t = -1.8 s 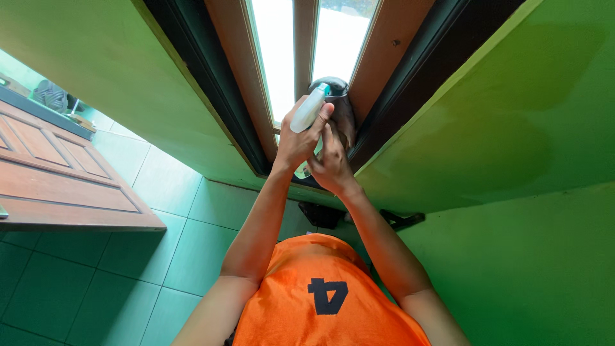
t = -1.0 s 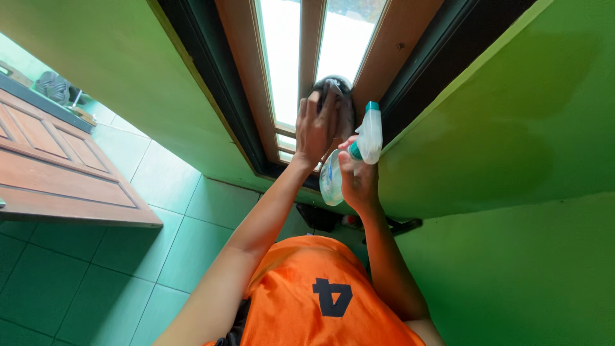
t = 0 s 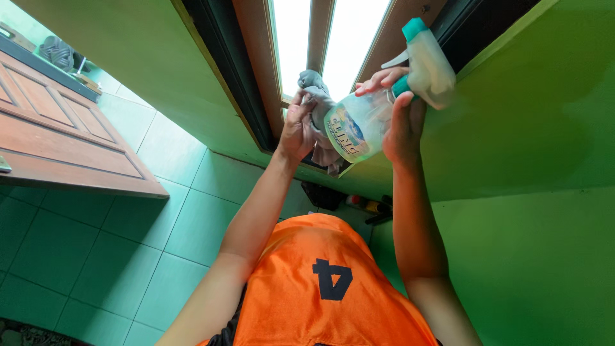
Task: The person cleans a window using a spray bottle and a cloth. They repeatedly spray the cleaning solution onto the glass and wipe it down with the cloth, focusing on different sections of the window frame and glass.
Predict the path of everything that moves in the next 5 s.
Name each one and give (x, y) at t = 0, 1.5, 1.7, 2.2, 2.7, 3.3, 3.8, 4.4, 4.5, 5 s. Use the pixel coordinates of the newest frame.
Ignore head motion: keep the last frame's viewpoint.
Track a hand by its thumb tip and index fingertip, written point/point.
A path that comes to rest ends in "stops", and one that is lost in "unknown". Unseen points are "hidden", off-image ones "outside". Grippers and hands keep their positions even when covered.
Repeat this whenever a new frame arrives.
clear spray bottle with teal nozzle: (380, 111) (379, 120) (382, 119) (373, 124) stops
gray cleaning cloth: (318, 117) (344, 50) (352, 48) (342, 79) (347, 55) outside (343, 70) (366, 20) (355, 51) (348, 63)
left hand: (310, 98)/(313, 80) (343, 63)/(344, 39) (361, 67)/(354, 36) (346, 86)/(339, 65) (349, 68)/(345, 49) outside (351, 78)/(347, 52) (374, 35)/(369, 10) (361, 63)/(358, 43) (354, 68)/(354, 49)
right hand: (409, 99)/(384, 85) (385, 116)/(382, 102) (385, 115)/(380, 102) (379, 116)/(373, 103) (372, 116)/(386, 76) (376, 111)/(383, 77) (373, 114)/(377, 77) (379, 112)/(384, 77) stops

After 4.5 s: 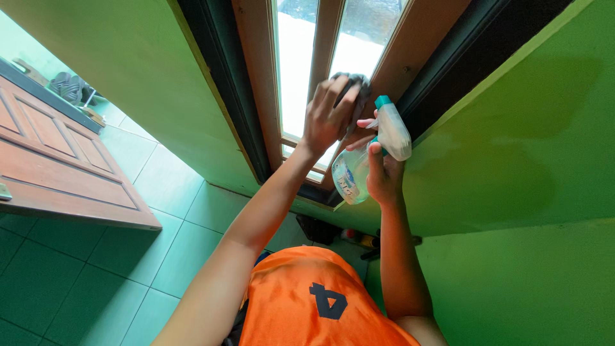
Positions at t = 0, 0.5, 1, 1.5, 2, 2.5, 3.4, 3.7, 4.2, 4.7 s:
clear spray bottle with teal nozzle: (364, 157) (365, 157) (370, 156) (368, 159) (367, 161) (366, 160) (366, 159) (364, 160) (356, 161) (290, 170)
gray cleaning cloth: (354, 92) (347, 101) (369, 61) (344, 117) (386, 60) (339, 129) (336, 127) (353, 95) (330, 137) (238, 151)
left hand: (359, 102)/(356, 86) (352, 106)/(352, 90) (371, 66)/(370, 44) (350, 125)/(348, 108) (383, 34)/(383, 16) (347, 140)/(342, 123) (341, 137)/(339, 121) (357, 101)/(355, 84) (331, 142)/(331, 129) (217, 139)/(212, 128)
right hand: (375, 147)/(378, 114) (375, 143)/(377, 112) (381, 141)/(381, 114) (378, 143)/(376, 117) (377, 144)/(376, 120) (373, 146)/(371, 120) (373, 146)/(371, 121) (372, 145)/(369, 120) (362, 145)/(360, 121) (292, 155)/(281, 131)

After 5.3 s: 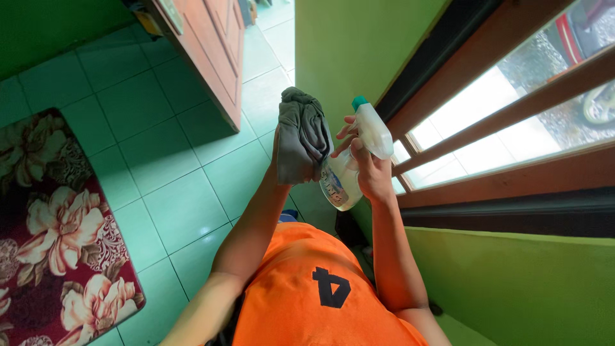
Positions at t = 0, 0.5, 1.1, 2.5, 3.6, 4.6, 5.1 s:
clear spray bottle with teal nozzle: (350, 161) (348, 166) (452, 217) (520, 259) stops
gray cleaning cloth: (303, 135) (306, 146) (418, 168) hidden (586, 176) (597, 175) (503, 184)
left hand: (291, 106)/(309, 106) (297, 118)/(315, 116) (420, 147)/(422, 135) unknown
right hand: (355, 141)/(347, 120) (350, 145)/(345, 127) (473, 204)/(468, 185) (551, 251)/(549, 228) (558, 246)/(555, 222) (555, 249)/(553, 223) (552, 248)/(545, 220)

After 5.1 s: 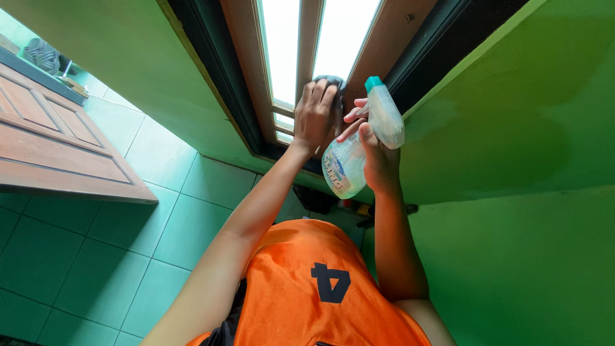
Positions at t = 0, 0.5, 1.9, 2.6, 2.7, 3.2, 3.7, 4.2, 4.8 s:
clear spray bottle with teal nozzle: (357, 146) (358, 146) (360, 146) (362, 148) (363, 147) (358, 147) (358, 145) (339, 149) (289, 115)
gray cleaning cloth: (332, 91) (379, 29) (348, 59) (370, 42) (372, 40) (331, 89) (362, 46) (311, 114) (203, 151)
left hand: (336, 103)/(334, 83) (368, 12)/outside (349, 74)/(348, 51) unknown
right hand: (364, 127)/(357, 105) (364, 126)/(359, 102) (367, 126)/(361, 104) (369, 128)/(363, 105) (370, 127)/(364, 104) (365, 129)/(358, 106) (361, 128)/(358, 105) (340, 128)/(335, 108) (273, 97)/(276, 80)

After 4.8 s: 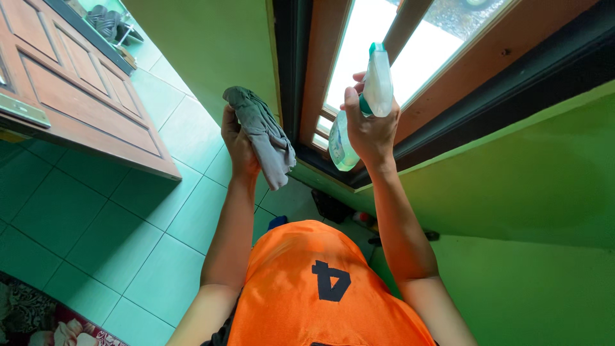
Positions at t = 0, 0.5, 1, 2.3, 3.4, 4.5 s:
clear spray bottle with teal nozzle: (359, 113) (359, 124) (376, 137) stops
gray cleaning cloth: (263, 135) (286, 120) (384, 12) hidden (365, 37) (370, 42)
left hand: (253, 112)/(248, 106) (283, 106)/(281, 92) (383, 1)/outside unknown
right hand: (350, 93)/(354, 78) (354, 100)/(361, 84) (370, 115)/(379, 99) stops

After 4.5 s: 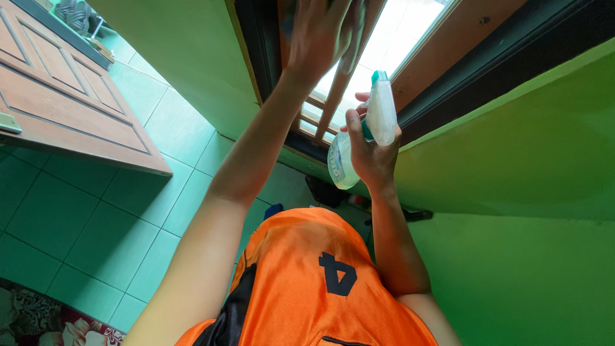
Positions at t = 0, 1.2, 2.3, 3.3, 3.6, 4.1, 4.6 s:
gray cleaning cloth: (348, 31) (350, 46) (342, 46) (353, 29) (317, 94) (332, 34) (338, 32)
left hand: (352, 18)/outside (351, 34)/(347, 13) (342, 40)/(341, 20) (351, 18)/outside (322, 96)/(318, 86) (334, 41)/(329, 29) (343, 31)/(337, 21)

